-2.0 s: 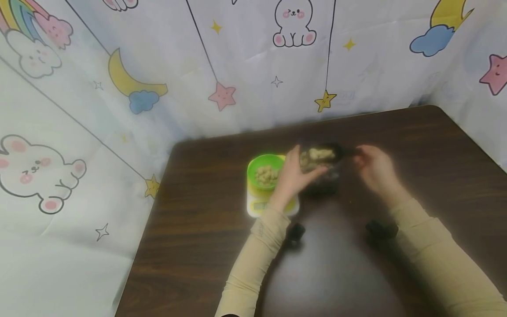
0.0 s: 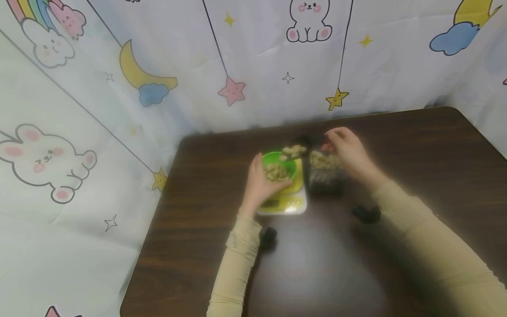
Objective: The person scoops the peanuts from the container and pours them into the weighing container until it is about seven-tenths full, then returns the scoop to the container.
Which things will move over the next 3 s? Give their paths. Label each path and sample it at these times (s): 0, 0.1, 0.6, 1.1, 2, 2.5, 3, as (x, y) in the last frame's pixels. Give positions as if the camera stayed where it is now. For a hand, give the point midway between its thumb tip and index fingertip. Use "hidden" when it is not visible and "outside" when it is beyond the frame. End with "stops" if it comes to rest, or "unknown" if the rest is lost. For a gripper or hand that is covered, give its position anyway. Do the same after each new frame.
black scoop: (303, 146) (303, 146) (300, 147) (303, 143) (338, 137) (332, 147) (330, 154)
scoopful of peanuts: (294, 151) (293, 151) (280, 167) hidden hidden hidden hidden
left hand: (276, 166) (277, 167) (277, 166) (278, 165) (305, 151) (321, 153) (322, 155)
right hand: (329, 133) (327, 133) (323, 133) (331, 129) (377, 122) (365, 135) (364, 139)

